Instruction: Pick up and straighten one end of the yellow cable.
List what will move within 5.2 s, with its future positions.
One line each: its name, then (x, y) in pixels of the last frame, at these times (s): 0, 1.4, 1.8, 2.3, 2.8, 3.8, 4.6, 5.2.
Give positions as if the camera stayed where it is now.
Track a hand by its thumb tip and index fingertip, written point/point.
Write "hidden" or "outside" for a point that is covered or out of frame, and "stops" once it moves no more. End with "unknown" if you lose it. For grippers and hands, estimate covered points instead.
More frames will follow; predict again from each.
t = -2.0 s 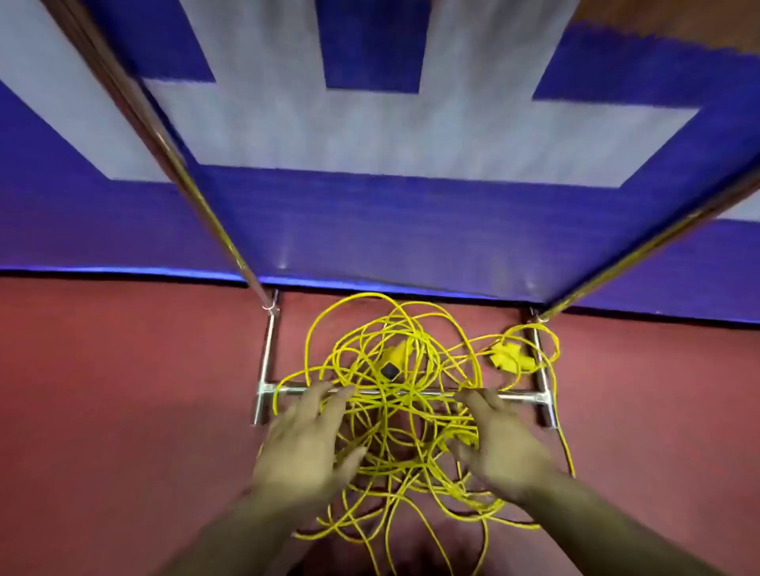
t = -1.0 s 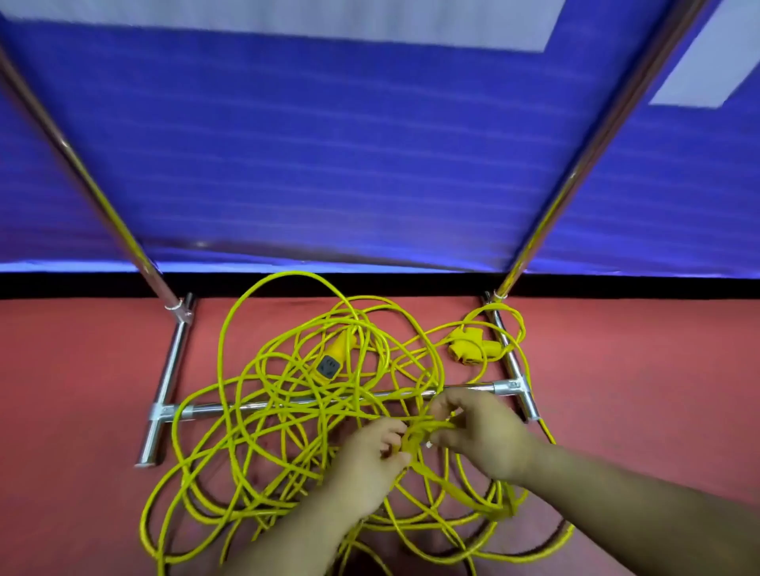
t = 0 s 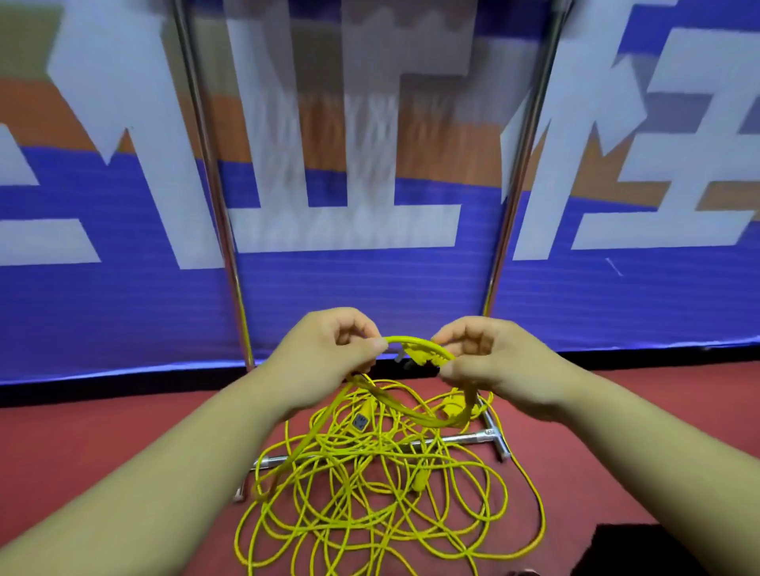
yellow power cable with plug: (422, 419) (402, 371) (404, 387) (396, 370) (401, 362) (400, 391) (384, 378) (383, 384)
left hand: (381, 343)/(376, 348) (361, 304)/(377, 314) (349, 309)/(367, 317) (331, 291)/(352, 294) (382, 307)/(365, 325) (394, 326)/(389, 333) (354, 299)/(354, 292) (345, 293)/(351, 312)
right hand: (443, 375)/(433, 349) (419, 315)/(411, 294) (459, 269)/(461, 266) (431, 294)/(411, 311) (418, 319)/(408, 307) (441, 286)/(422, 296) (414, 315)/(403, 314) (403, 311)/(411, 277)

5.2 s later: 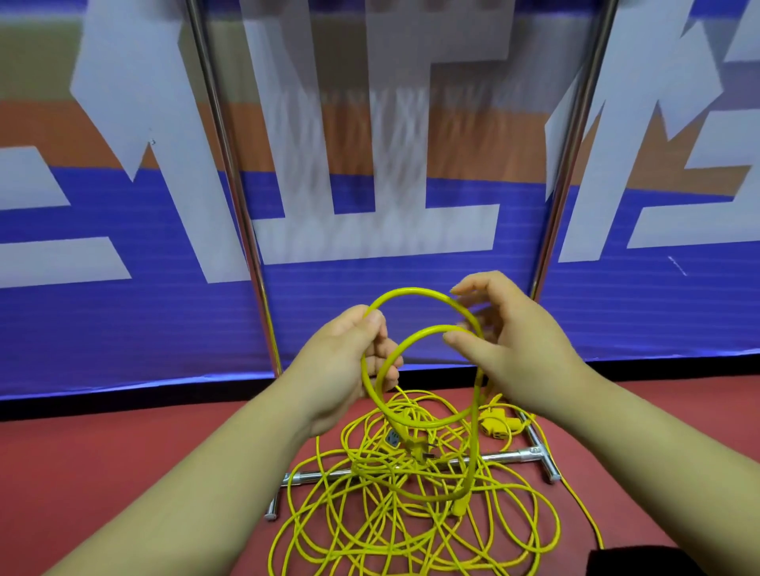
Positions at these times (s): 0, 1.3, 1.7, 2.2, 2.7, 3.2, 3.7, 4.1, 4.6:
yellow power cable with plug: (425, 424) (440, 404) (396, 403) (438, 464) (432, 438) (425, 427) (410, 417) (392, 409) (401, 396)
left hand: (377, 315)/(385, 338) (350, 356)/(366, 355) (370, 338)/(391, 331) (375, 358)/(379, 355) (366, 337)/(382, 330) (339, 404)/(344, 414) (316, 289)/(335, 305) (289, 275)/(310, 291) (351, 325)/(367, 340)
right hand: (445, 335)/(453, 296) (533, 273)/(531, 254) (431, 381)/(432, 326) (454, 308)/(448, 305) (458, 336)/(458, 313) (513, 271)/(498, 282) (420, 382)/(420, 374) (395, 418)/(393, 409) (396, 385)/(391, 381)

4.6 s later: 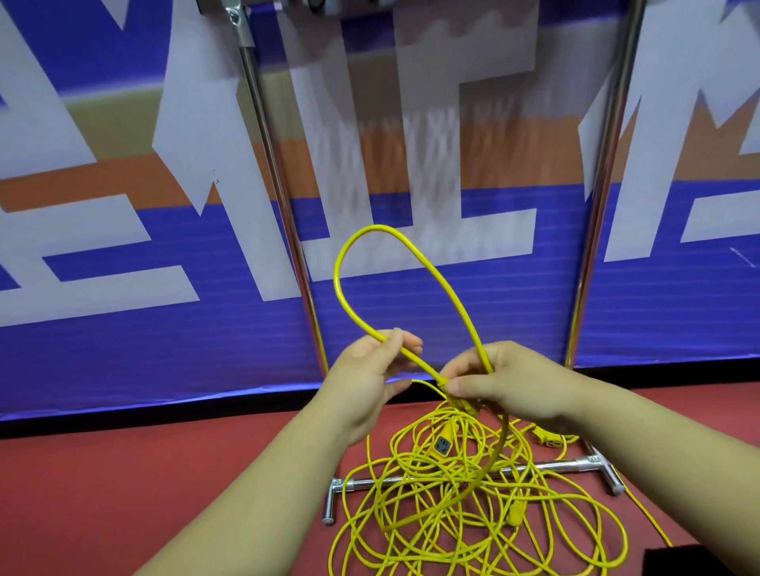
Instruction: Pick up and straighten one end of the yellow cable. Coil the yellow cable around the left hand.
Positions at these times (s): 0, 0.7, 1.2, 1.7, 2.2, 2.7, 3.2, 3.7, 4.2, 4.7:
yellow power cable with plug: (451, 398) (469, 451) (473, 445) (456, 464) (420, 404) (486, 464) (476, 466) (459, 468) (437, 445) (419, 440)
left hand: (401, 333)/(416, 346) (412, 335)/(427, 318) (385, 334)/(382, 337) (336, 382)/(340, 375) (367, 343)/(381, 342) (424, 353)/(421, 362) (371, 318)/(386, 329) (441, 369)/(433, 379) (381, 307)/(385, 325) (413, 359)/(400, 367)
right hand: (446, 387)/(441, 384) (452, 352)/(445, 354) (452, 380)/(460, 381) (483, 333)/(477, 333) (452, 381)/(439, 383) (464, 345)/(451, 343) (486, 330)/(490, 336) (456, 339)/(453, 339) (467, 372)/(481, 353) (472, 330)/(471, 322)

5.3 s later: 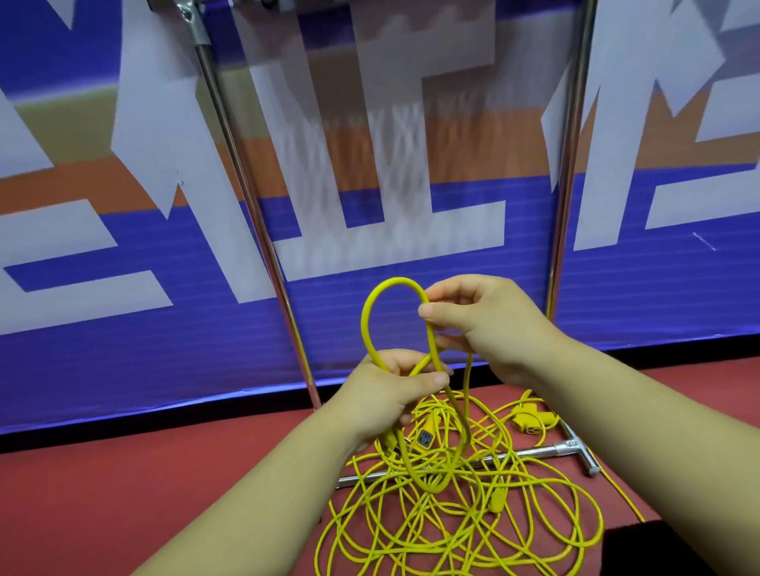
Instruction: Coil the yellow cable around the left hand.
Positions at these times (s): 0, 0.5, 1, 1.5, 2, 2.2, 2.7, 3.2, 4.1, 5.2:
yellow power cable with plug: (445, 416) (419, 387) (415, 455) (387, 382) (383, 428) (374, 415) (354, 404) (388, 420) (407, 418) (418, 439)
left hand: (445, 375)/(447, 378) (350, 300)/(362, 301) (321, 327)/(315, 345) (279, 312)/(289, 330) (324, 321)/(323, 336) (373, 367)/(363, 369) (337, 319)/(333, 321) (332, 318)/(338, 339) (363, 316)/(365, 335) (376, 332)/(354, 344)
right hand: (418, 311)/(421, 302) (422, 380)/(418, 378) (468, 317)/(463, 330) (451, 376)/(452, 387) (432, 413)/(411, 408) (421, 396)/(404, 387) (445, 368)/(449, 365) (432, 393)/(425, 386) (424, 364)/(432, 354) (434, 392)/(439, 372)

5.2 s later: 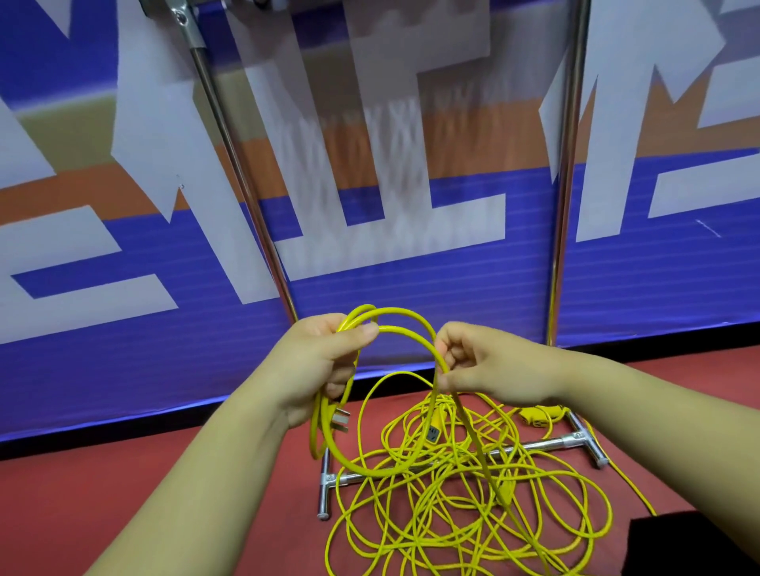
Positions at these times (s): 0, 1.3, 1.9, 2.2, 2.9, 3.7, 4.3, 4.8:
yellow power cable with plug: (422, 433) (403, 417) (403, 420) (425, 445) (439, 446) (457, 436) (423, 409) (392, 390)
left hand: (377, 329)/(356, 341) (382, 328)/(363, 351) (367, 315)/(395, 340) (355, 326)/(359, 340) (379, 327)/(378, 345) (441, 392)/(440, 379) (387, 325)/(399, 327) (301, 285)/(317, 284)
right hand: (436, 386)/(441, 366) (434, 336)/(440, 336) (420, 341)/(429, 336) (440, 328)/(450, 327) (455, 321)/(465, 324) (426, 329)/(439, 327) (445, 330)/(458, 325) (423, 407)/(431, 394)

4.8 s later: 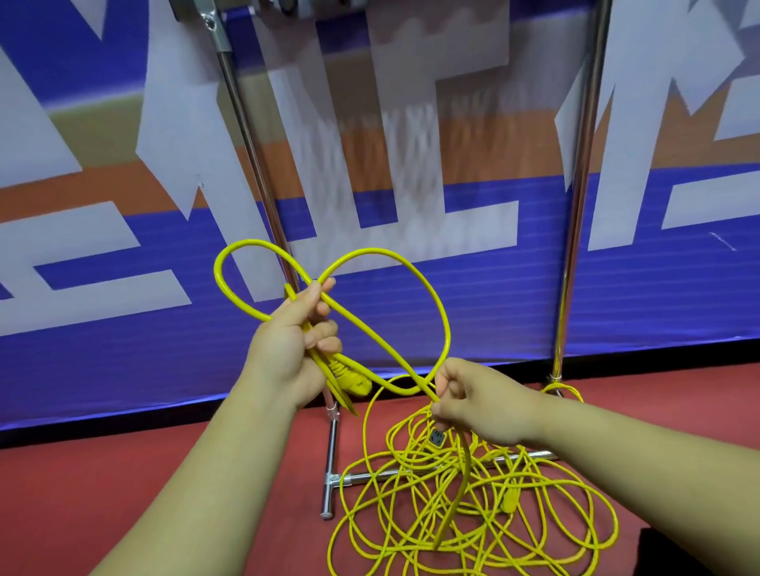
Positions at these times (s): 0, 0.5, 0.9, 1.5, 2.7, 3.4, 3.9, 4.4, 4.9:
yellow power cable with plug: (404, 390) (387, 422) (401, 400) (365, 400) (441, 446) (424, 414) (469, 421) (452, 375) (403, 383)
left hand: (318, 283)/(334, 283) (342, 327)/(331, 337) (374, 338)/(383, 354) (347, 312)/(353, 321) (416, 317)/(423, 352) (407, 356)/(389, 355) (489, 394)/(480, 393) (392, 299)/(401, 304) (320, 277)/(327, 285)
right hand: (433, 408)/(442, 396) (453, 352)/(452, 361) (446, 393)/(421, 387) (464, 345)/(472, 341) (445, 329)/(465, 317) (469, 345)/(467, 336) (437, 305)/(441, 297) (467, 384)/(481, 359) (436, 437)/(438, 402)

